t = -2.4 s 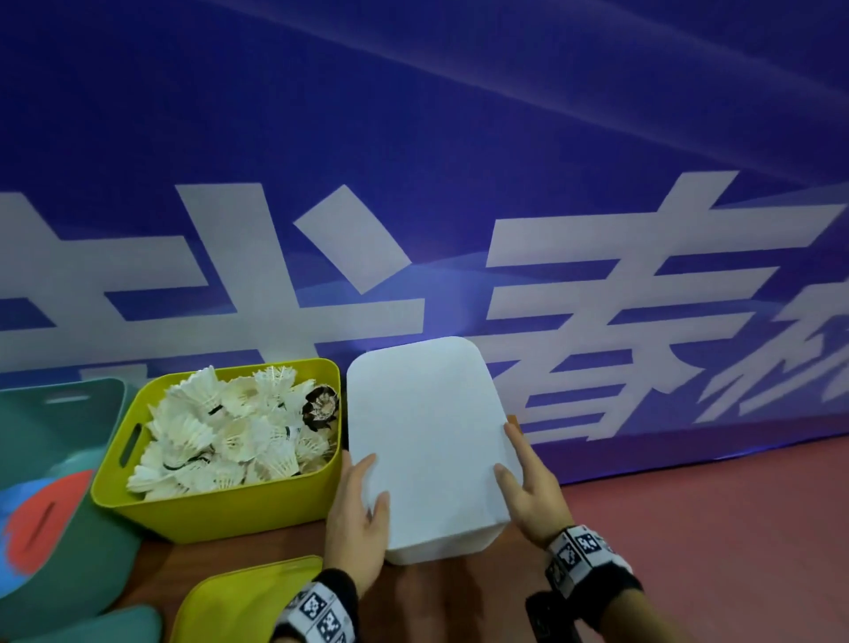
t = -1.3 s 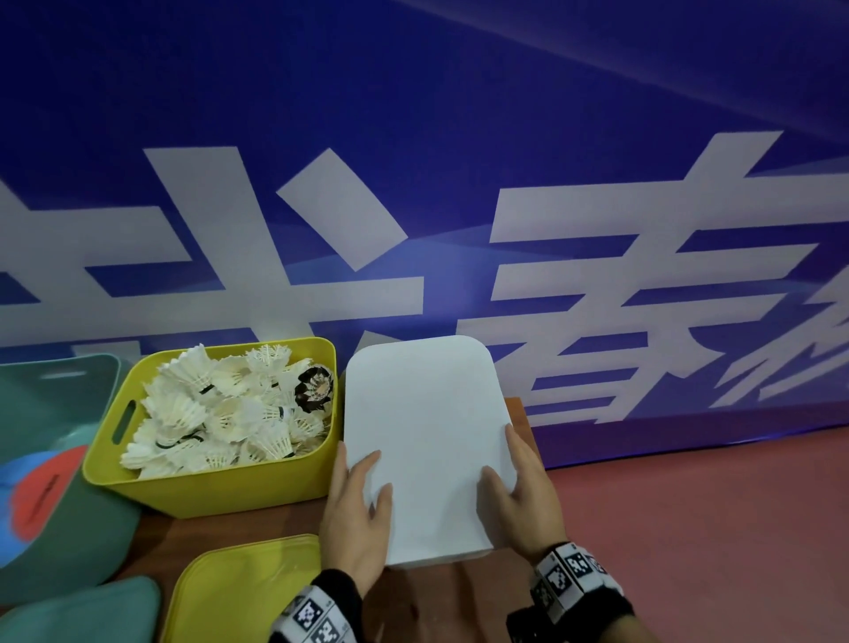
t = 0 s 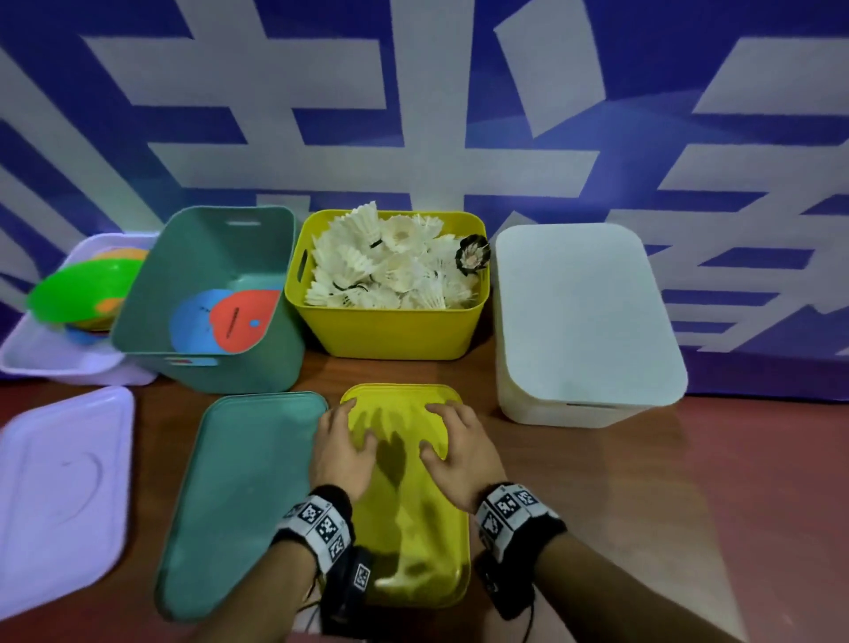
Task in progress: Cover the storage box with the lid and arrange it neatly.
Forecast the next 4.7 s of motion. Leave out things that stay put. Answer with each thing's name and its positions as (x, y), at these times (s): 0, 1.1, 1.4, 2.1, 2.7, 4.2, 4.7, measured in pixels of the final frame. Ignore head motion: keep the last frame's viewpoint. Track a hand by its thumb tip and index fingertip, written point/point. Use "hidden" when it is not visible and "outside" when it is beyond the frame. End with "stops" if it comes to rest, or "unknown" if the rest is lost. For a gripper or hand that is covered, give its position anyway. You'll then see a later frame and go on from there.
yellow lid: (401, 491) (374, 435) (359, 354) (328, 185) (385, 241) (383, 279) (378, 273)
left hand: (370, 431)/(354, 401) (314, 402)/(313, 386) (300, 363)/(262, 324) (309, 236)/(339, 205) (345, 299)/(322, 246) (350, 335)/(320, 274) (352, 333)/(334, 268)
right hand: (421, 441)/(426, 406) (415, 421)/(463, 389) (416, 337)/(466, 298) (437, 152)/(423, 152) (472, 263)/(484, 240) (445, 297)/(482, 287) (427, 295)/(467, 274)

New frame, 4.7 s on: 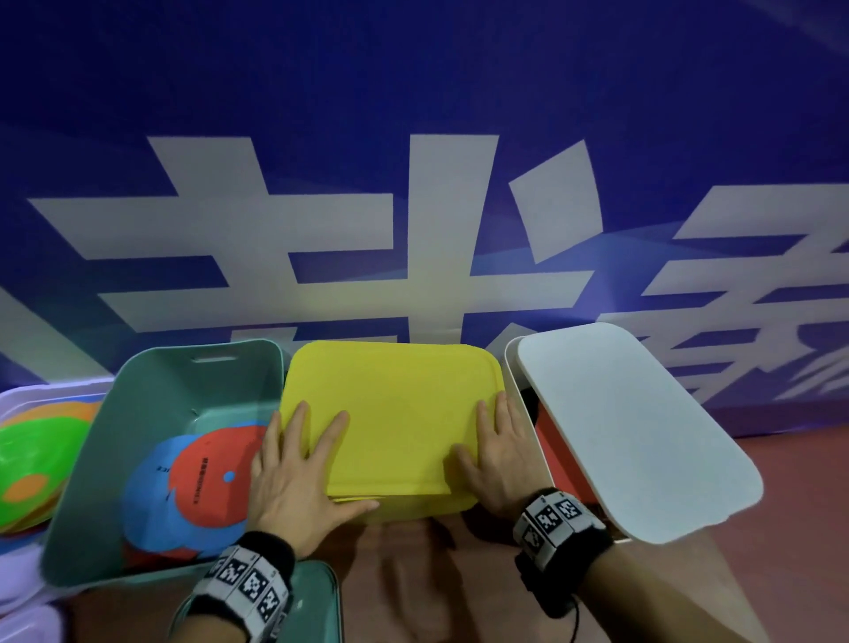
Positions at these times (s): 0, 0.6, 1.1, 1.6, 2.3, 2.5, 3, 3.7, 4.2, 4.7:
white lid: (634, 427) (634, 427) (634, 427) (627, 421) (611, 425) (604, 430) (612, 430) (610, 421) stops
yellow lid: (393, 416) (412, 408) stops
teal lid: (302, 607) (302, 607) (302, 607) (302, 607) (302, 607) (302, 607) (302, 607) (302, 607) outside outside
left hand: (380, 504)/(341, 417) (404, 487)/(359, 420) (376, 454)/(353, 414) (586, 494)/(581, 484) (580, 491)/(552, 453) (566, 506)/(543, 469) (595, 519)/(562, 475) outside/(314, 605) outside outside
right hand: (456, 440)/(486, 402) (464, 432)/(490, 391) (465, 441)/(487, 389) (619, 436)/(645, 392) (638, 456)/(662, 416) (638, 467)/(660, 420) (625, 482)/(639, 425) (396, 640)/(399, 584) outside outside/(338, 625)

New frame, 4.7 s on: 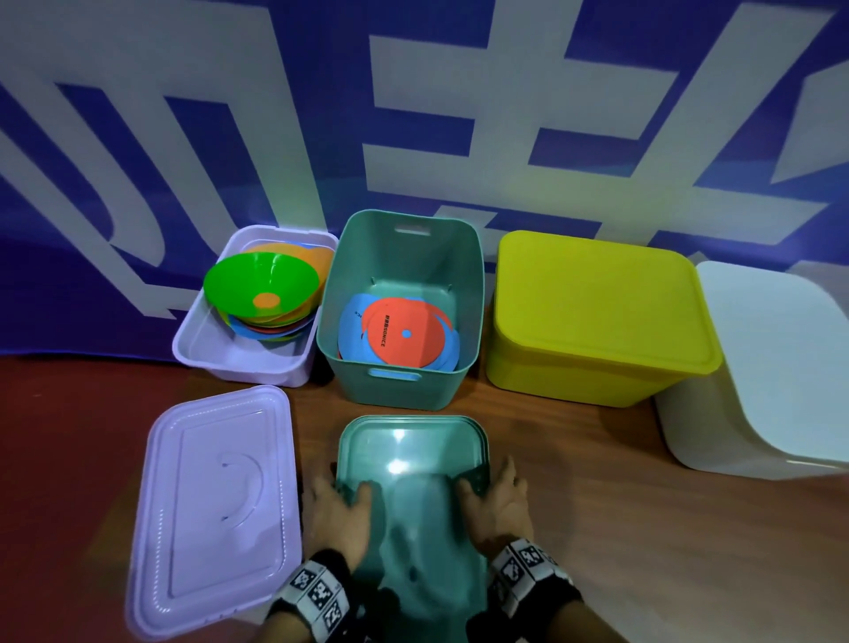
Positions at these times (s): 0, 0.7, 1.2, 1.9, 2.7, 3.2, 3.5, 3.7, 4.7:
teal lid: (414, 517) (385, 227) (405, 252) (412, 314) (409, 314) (407, 306) (404, 304) (404, 302) (401, 297)
purple lid with handle: (216, 504) (216, 504) (216, 504) (216, 504) (216, 504) (216, 504) (216, 504) (216, 504) (215, 482)
left hand: (365, 483)/(328, 462) (250, 180)/(201, 132) (312, 233)/(311, 209) (339, 333)/(327, 298) (359, 344)/(322, 297) (365, 338)/(334, 294) (365, 336)/(333, 295) (358, 340)/(330, 303) (174, 464)/(147, 432)
right hand: (459, 479)/(503, 459) (544, 211)/(552, 165) (481, 248)/(457, 247) (427, 342)/(451, 320) (434, 340)/(461, 308) (445, 341)/(461, 308) (447, 341)/(463, 310) (429, 352)/(454, 320) (245, 468)/(279, 431)

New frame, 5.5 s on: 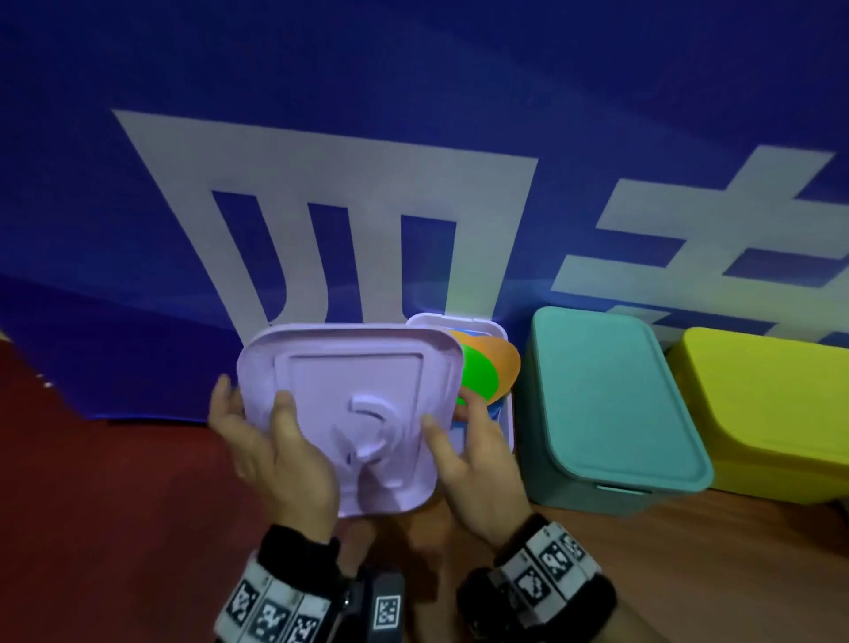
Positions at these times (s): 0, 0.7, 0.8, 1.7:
purple lid with handle: (353, 414) (464, 342) (462, 359) (448, 383)
left hand: (275, 402)/(221, 378) (409, 392)/(408, 349) (410, 407)/(403, 358) (412, 405)/(391, 379)
right hand: (426, 420)/(444, 380) (499, 403)/(507, 359) (484, 406)/(503, 369) (458, 421)/(489, 386)

